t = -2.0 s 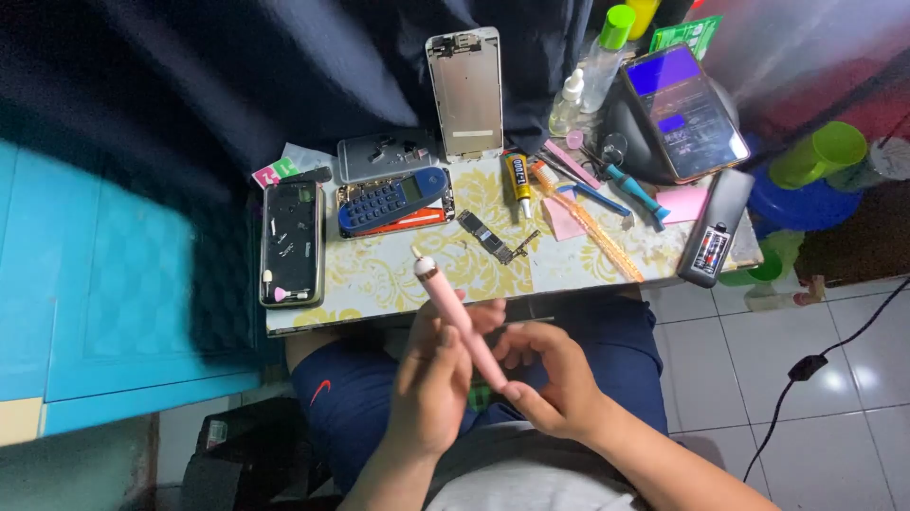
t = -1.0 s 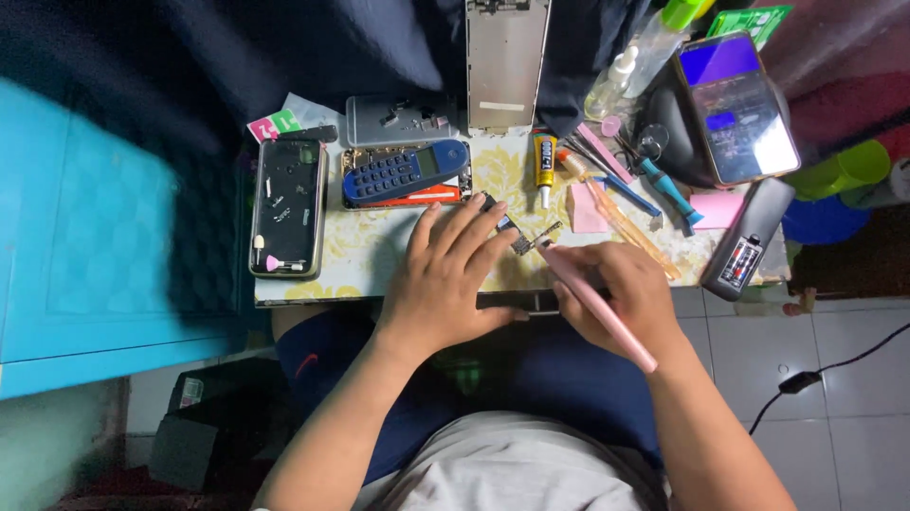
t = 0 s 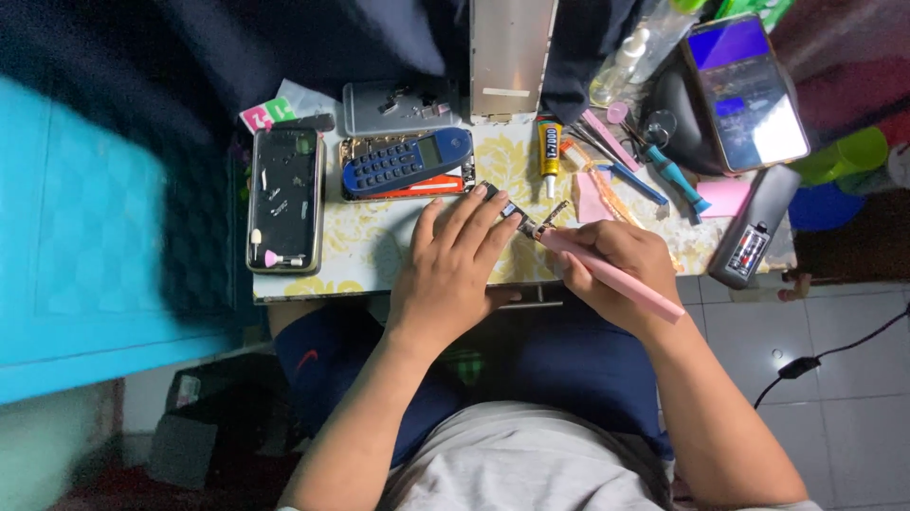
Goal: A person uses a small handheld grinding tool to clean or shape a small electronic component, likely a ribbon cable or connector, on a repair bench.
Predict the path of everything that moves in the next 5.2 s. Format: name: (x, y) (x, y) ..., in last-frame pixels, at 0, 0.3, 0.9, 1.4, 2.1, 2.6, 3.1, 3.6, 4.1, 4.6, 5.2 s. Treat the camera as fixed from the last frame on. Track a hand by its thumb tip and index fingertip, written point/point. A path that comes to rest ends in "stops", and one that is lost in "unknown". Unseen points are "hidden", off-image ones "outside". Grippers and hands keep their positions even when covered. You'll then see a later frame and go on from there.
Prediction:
right hand: (565, 250)/(574, 239) (564, 251)/(574, 241) (567, 252)/(574, 243) (567, 249)/(576, 240) (581, 256)/(585, 246) (573, 257)/(579, 241) (567, 251)/(574, 239) (572, 254)/(582, 245) (575, 260)/(584, 252) (573, 262)/(579, 248) (571, 270)/(569, 247)

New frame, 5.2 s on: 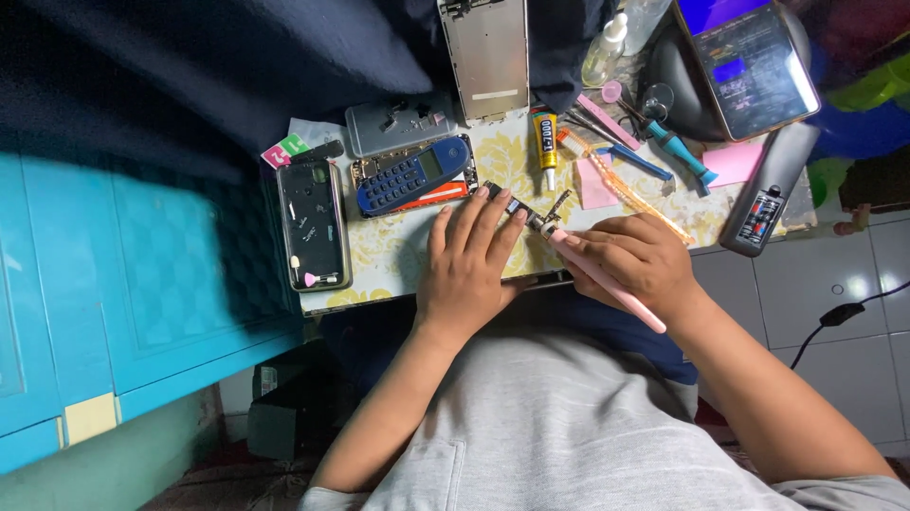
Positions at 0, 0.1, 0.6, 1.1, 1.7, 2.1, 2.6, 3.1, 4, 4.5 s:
left hand: (532, 275)/(527, 210) (533, 275)/(527, 209) (546, 354)/(507, 290) (535, 328)/(513, 302) (520, 324)/(522, 339) (554, 291)/(525, 196) (538, 282)/(524, 198) stops

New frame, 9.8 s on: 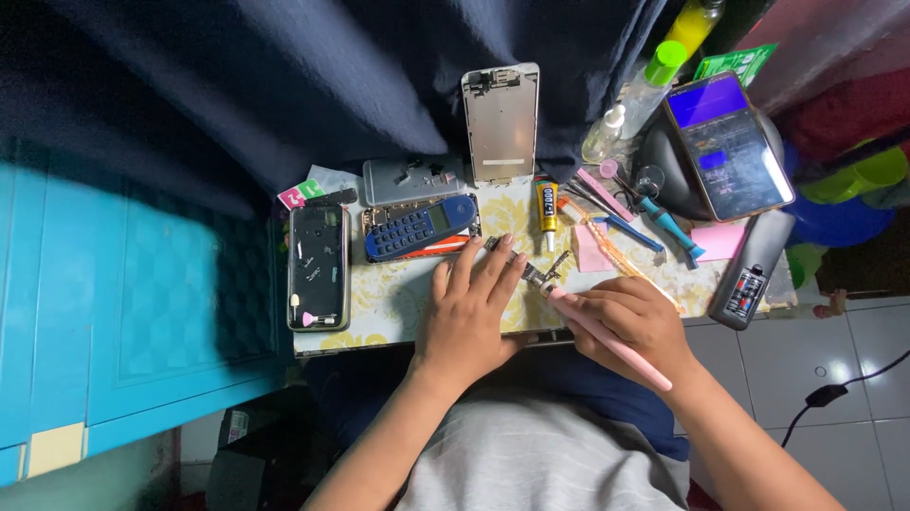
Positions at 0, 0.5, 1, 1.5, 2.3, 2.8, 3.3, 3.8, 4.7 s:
left hand: (520, 334)/(526, 257) (526, 334)/(524, 256) (531, 334)/(527, 256) (527, 333)/(527, 258) (534, 334)/(526, 257) (535, 336)/(523, 258) (534, 334)/(524, 259) (540, 334)/(527, 256) (527, 328)/(526, 255)

